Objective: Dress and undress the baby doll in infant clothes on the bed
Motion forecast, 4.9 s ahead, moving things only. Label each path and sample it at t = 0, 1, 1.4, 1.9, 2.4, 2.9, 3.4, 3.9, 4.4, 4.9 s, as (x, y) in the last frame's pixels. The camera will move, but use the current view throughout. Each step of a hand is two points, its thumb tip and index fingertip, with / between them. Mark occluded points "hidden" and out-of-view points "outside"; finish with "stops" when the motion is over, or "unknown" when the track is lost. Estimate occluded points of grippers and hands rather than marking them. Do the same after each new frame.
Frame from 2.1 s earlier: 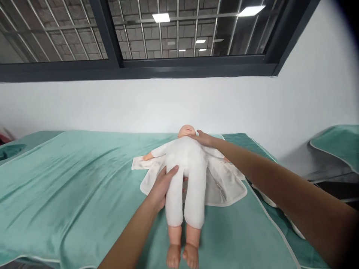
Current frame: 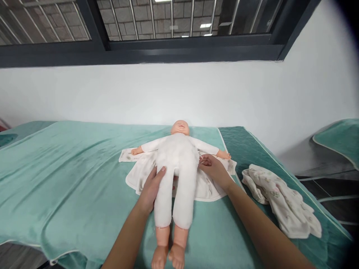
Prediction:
white patterned baby shirt: (179, 172) (179, 172) (179, 172) (179, 172) (179, 172) (179, 172) (179, 172) (179, 172) (179, 172) (155, 177)
right hand: (198, 165)/(199, 159) (201, 160)/(199, 159) (198, 158)/(196, 159) (194, 156)/(195, 155) (193, 156)/(194, 154) (196, 156)/(198, 159) (194, 157)/(195, 157) (198, 160)/(197, 157) (178, 143)/(177, 139) (147, 151)/(153, 146)

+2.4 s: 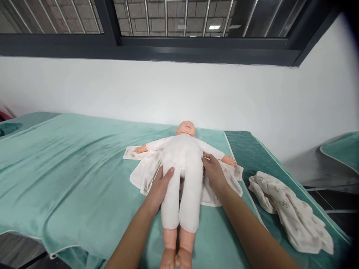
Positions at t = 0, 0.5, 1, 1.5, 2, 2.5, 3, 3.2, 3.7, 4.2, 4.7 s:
baby doll with white cloth body: (183, 158) (184, 159) (183, 159) (183, 159) (181, 159) (185, 162) (201, 172) (205, 175) (203, 175) (202, 172) (192, 167)
white patterned baby shirt: (185, 173) (185, 173) (185, 173) (185, 173) (185, 173) (163, 177) (169, 173) (168, 174) (167, 174) (168, 175) (163, 169)
right hand: (200, 158)/(201, 156) (203, 158)/(205, 161) (202, 159)/(202, 158) (206, 162)/(204, 159) (187, 144)/(185, 139) (153, 149)/(159, 145) (168, 145)/(173, 143) (170, 151)/(175, 150) (174, 152)/(172, 147) (222, 159)/(222, 158) (212, 156)/(214, 150)

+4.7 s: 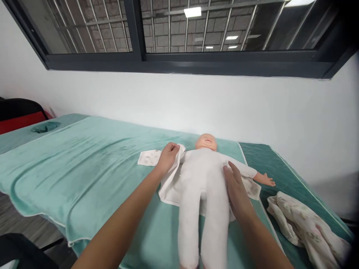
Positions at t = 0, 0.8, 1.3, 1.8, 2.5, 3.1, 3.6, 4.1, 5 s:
baby doll with white cloth body: (204, 176) (191, 169) (191, 170) (191, 170) (188, 169) (189, 172) stops
white patterned baby shirt: (175, 175) (187, 163) (188, 161) (190, 161) (197, 164) (218, 181) (222, 181) (228, 181) (225, 182)
left hand: (179, 146)/(178, 151) (210, 154)/(210, 160) (197, 187)/(196, 167) (210, 172)/(211, 159) (229, 170)/(231, 167) (226, 161)/(230, 157) (222, 162)/(225, 158) (220, 166)/(221, 163) (221, 166)/(221, 160)
right hand: (226, 168)/(228, 162) (204, 161)/(208, 154) (205, 162)/(210, 155) (207, 166)/(208, 155) (227, 172)/(231, 177) (233, 171)/(235, 175) unknown

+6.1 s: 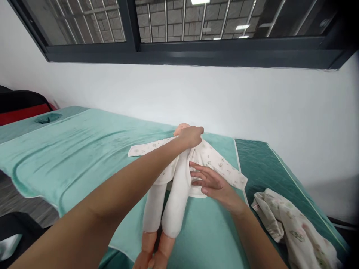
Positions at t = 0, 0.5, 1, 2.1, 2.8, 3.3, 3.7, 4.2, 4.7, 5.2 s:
white patterned baby shirt: (190, 158) (183, 159) (179, 159) (175, 159) (176, 162) (171, 163) (171, 163) (171, 164) (172, 164) (178, 157)
left hand: (197, 139)/(202, 134) (195, 144)/(196, 137) (183, 134)/(186, 131) (151, 179)/(161, 169) (147, 185)/(149, 187) (144, 185)/(145, 179) (143, 184)/(145, 184) (143, 186)/(145, 187) (145, 164)/(150, 164) (165, 150)/(169, 148)
right hand: (204, 188)/(196, 168) (189, 189)/(194, 177) (188, 189)/(181, 183) (187, 194)/(181, 184) (196, 198)/(196, 195) (188, 195)/(185, 178) (177, 200)/(170, 188) (163, 186)/(158, 189) (208, 175)/(207, 174) (197, 156)/(195, 155)

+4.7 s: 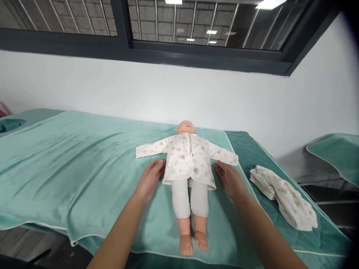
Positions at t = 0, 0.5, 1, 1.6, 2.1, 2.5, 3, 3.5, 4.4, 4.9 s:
baby doll with white cloth body: (188, 163) (189, 157) stops
white patterned baby shirt: (188, 157) (189, 150) (189, 150) (189, 150) (190, 151) (190, 150) (191, 150) (191, 150) (191, 147) (191, 146)
left hand: (163, 161)/(166, 160) (178, 145)/(180, 144) (151, 140)/(157, 138) (141, 137)/(143, 134) (142, 144)/(133, 139) (161, 162)/(162, 155) (170, 171)/(169, 169) (167, 173)/(169, 172) (175, 158)/(174, 164) (170, 159)/(173, 159)
right hand: (219, 161)/(217, 161) (205, 148)/(202, 147) (223, 146)/(220, 145) (225, 147)/(226, 141) (241, 151)/(248, 147) (214, 172)/(211, 162) (210, 177)/(210, 170) (219, 177)/(216, 169) (204, 174)/(202, 167) (206, 169)/(202, 168)

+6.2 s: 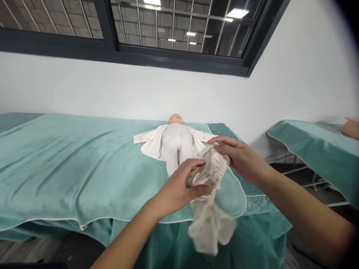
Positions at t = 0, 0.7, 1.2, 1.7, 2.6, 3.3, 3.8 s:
white patterned baby pants: (210, 194) (173, 169) (177, 172) (170, 175) (182, 178) (178, 167) (178, 170)
left hand: (210, 187)/(205, 164) (165, 136)/(169, 126) (185, 146)/(180, 128) (159, 121)/(154, 128) (185, 125)/(181, 134) (190, 156)/(193, 150) (183, 151)/(187, 144)
right hand: (215, 146)/(209, 144) (195, 130)/(191, 131) (186, 128)/(191, 138) (203, 136)/(191, 140) (193, 159)/(183, 159) (197, 125)/(192, 129) (189, 146)/(181, 145)

